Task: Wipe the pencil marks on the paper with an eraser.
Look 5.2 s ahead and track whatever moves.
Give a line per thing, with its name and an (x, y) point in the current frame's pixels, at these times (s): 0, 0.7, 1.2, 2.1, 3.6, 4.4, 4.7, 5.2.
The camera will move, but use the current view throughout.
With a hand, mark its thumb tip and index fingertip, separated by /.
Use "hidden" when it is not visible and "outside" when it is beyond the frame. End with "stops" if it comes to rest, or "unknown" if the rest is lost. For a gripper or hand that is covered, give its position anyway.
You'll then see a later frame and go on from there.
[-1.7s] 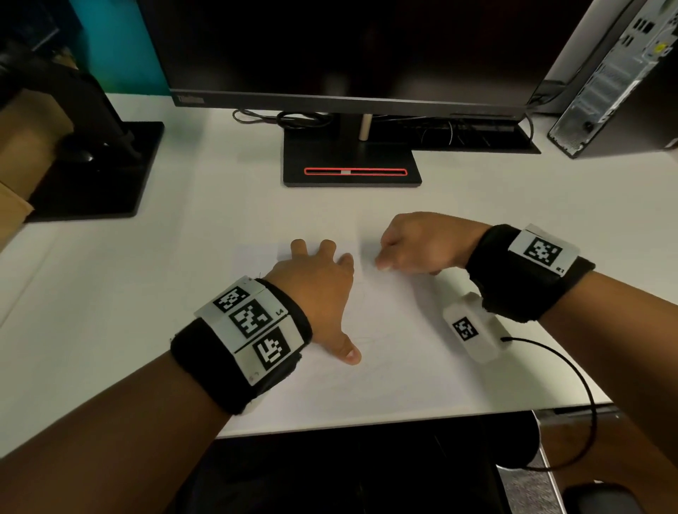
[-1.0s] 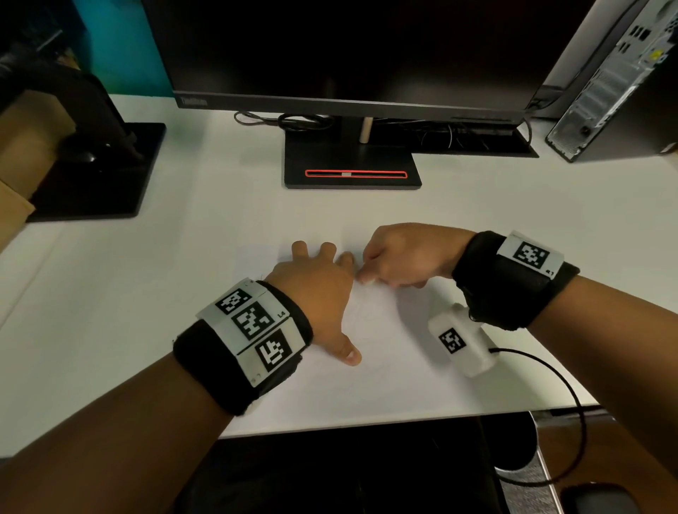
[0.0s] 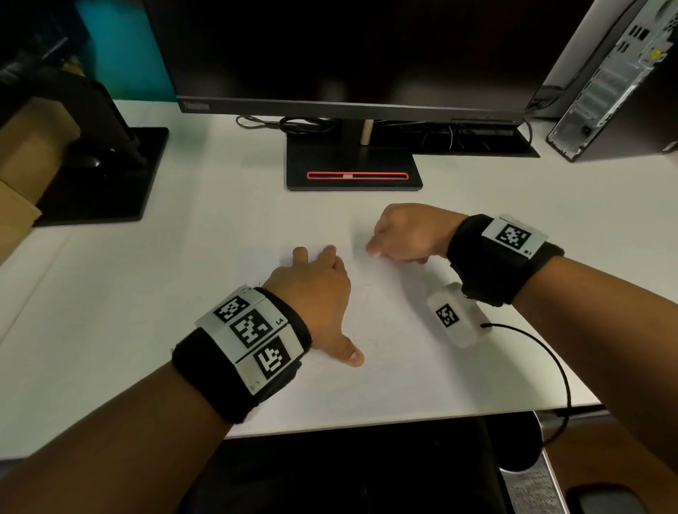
small white eraser: (382, 271) (395, 279) (404, 276) (393, 264) (377, 253) (386, 282) (399, 285) (405, 312)
left hand: (356, 363)/(332, 270) (363, 383)/(343, 277) (365, 381)/(346, 280) (365, 381)/(346, 281) (365, 380)/(346, 277) stops
right hand: (371, 252)/(395, 256) (400, 285)/(393, 285) (404, 279)/(420, 280) (394, 268)/(419, 264) (376, 256)/(401, 254) (387, 283)/(404, 283) (398, 287)/(416, 286) (405, 313)/(424, 314)

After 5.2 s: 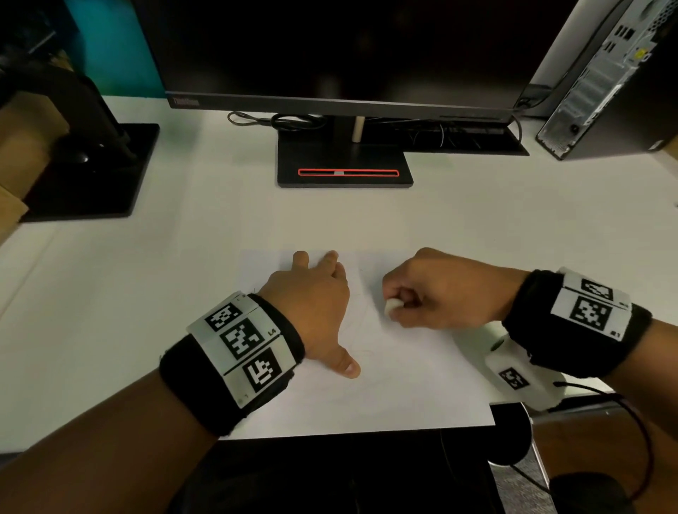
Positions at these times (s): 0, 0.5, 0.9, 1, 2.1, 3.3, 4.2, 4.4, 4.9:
small white eraser: (393, 306) (397, 285) (380, 319) (388, 305) (372, 324) (390, 344) (408, 308) (411, 307) (391, 337)
white sheet of paper with pencil marks: (353, 334) (353, 334) (353, 334) (353, 334) (353, 333) (352, 332) (349, 320) stops
left hand: (353, 375)/(335, 269) (352, 375)/(336, 270) (352, 376)/(345, 270) (352, 375)/(345, 269) (352, 375)/(345, 271) (353, 374)/(343, 269) (362, 351)/(350, 270) (361, 380)/(354, 266) (360, 387)/(354, 267)
right hand: (393, 308)/(412, 308) (397, 288)/(414, 290) (380, 318)/(399, 321) (386, 306)/(404, 307) (370, 324)/(387, 327) (389, 345)/(406, 346) (407, 310)/(425, 316) (410, 306)/(433, 311) (389, 338)/(409, 338)

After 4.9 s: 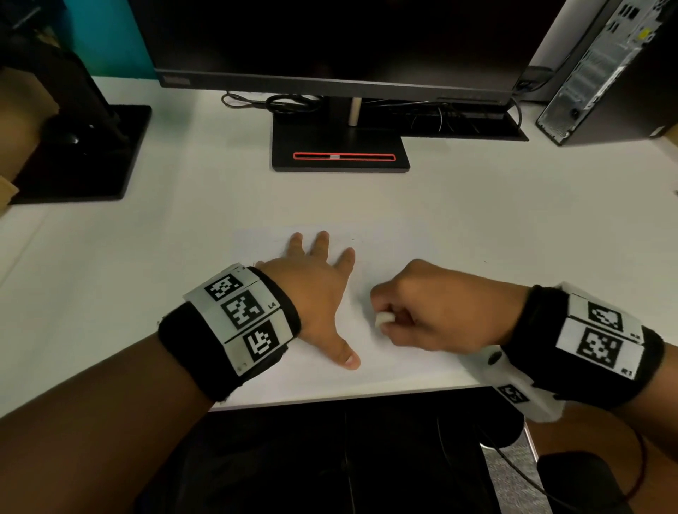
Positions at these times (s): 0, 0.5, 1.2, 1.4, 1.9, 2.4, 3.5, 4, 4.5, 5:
small white eraser: (383, 319) (382, 295) (390, 331) (400, 307) (396, 332) (391, 349) (404, 323) (504, 258) (475, 252) (462, 226)
left hand: (352, 368)/(349, 251) (352, 369)/(349, 251) (351, 371)/(349, 252) (351, 370)/(348, 252) (349, 372)/(348, 253) (350, 372)/(348, 254) (352, 368)/(347, 249) (329, 378)/(339, 251) (322, 386)/(335, 255) (316, 390)/(335, 252)
right hand: (382, 321)/(402, 320) (381, 299)/(400, 301) (387, 332)/(408, 331) (397, 310)/(418, 312) (394, 333)/(412, 331) (388, 354)/(406, 352) (398, 327)/(417, 337) (496, 257)/(498, 263) (472, 253)/(474, 258) (456, 228)/(450, 233)

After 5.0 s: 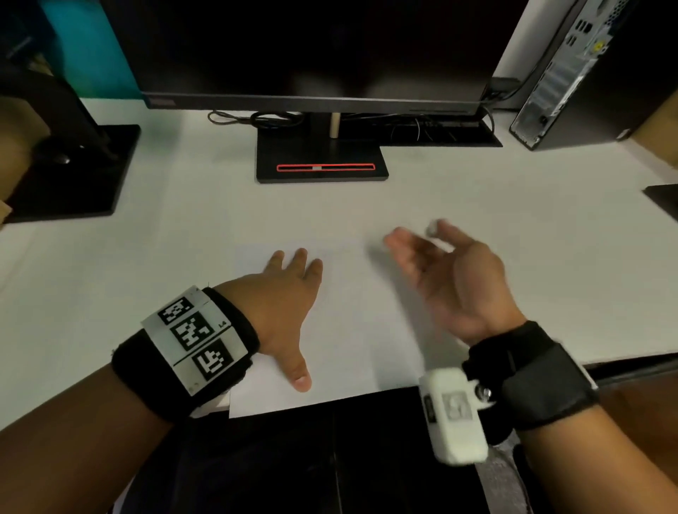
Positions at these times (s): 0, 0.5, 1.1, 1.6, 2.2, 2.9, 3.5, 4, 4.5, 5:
small white eraser: (432, 229) (395, 238) (390, 234) (419, 306) (398, 353) (395, 330) (386, 329) (365, 351) (377, 321) (375, 317)
left hand: (299, 389)/(316, 258) (304, 399)/(326, 259) (304, 402)/(322, 261) (326, 371)/(334, 261) (326, 374)/(333, 259) stops
right hand: (428, 232)/(421, 236) (392, 240)/(370, 247) (392, 232)/(364, 245) (414, 311)/(430, 319) (393, 353)/(417, 364) (389, 331)/(409, 344) (377, 330)/(399, 343) (359, 350)/(383, 360) (369, 324)/(392, 337) (367, 318)/(397, 332)

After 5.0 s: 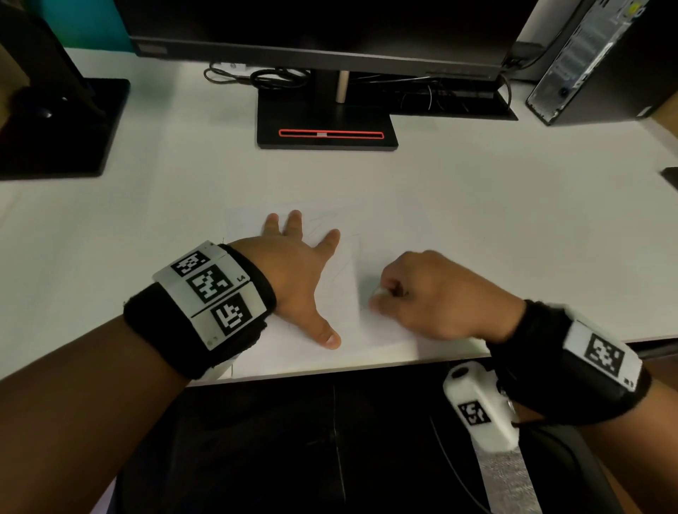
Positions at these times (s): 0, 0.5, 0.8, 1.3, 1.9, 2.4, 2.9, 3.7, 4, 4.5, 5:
small white eraser: (381, 293) (379, 280) (379, 270) (379, 278) (366, 281) (356, 279) (360, 256) (333, 269) hidden hidden hidden
right hand: (373, 294)/(404, 308) (371, 283)/(403, 296) (369, 276)/(405, 285) (369, 280)/(407, 289) (357, 282)/(396, 290) (346, 282)/(386, 289) (352, 258)/(389, 267) (328, 271)/(361, 282) (331, 257)/(371, 267) (347, 253)/(384, 263) (363, 238)/(395, 255)

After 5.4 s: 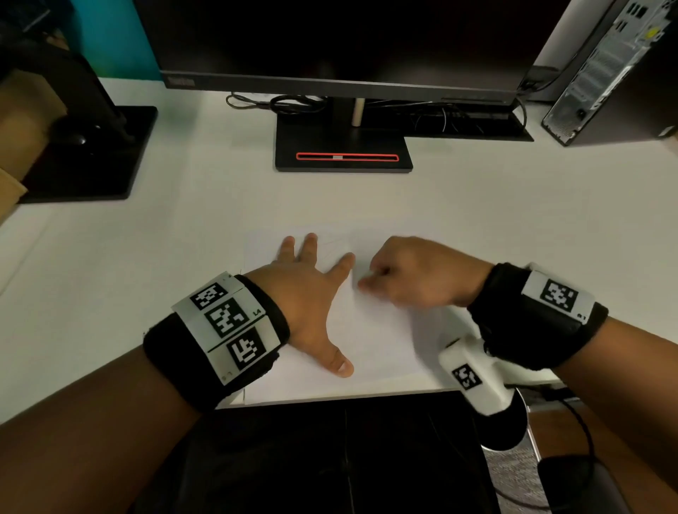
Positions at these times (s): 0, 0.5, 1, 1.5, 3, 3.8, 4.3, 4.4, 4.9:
left hand: (344, 376)/(348, 255) (345, 378)/(349, 254) (344, 377)/(348, 255) (344, 377)/(336, 249) (324, 329)/(305, 250) stops
right hand: (359, 279)/(397, 291) (377, 253)/(405, 272) (370, 258)/(397, 275) (362, 259)/(389, 275) (366, 240)/(393, 260) (356, 238)/(380, 255) (353, 236)/(376, 251) (362, 218)/(381, 236) (353, 228)/(375, 242)

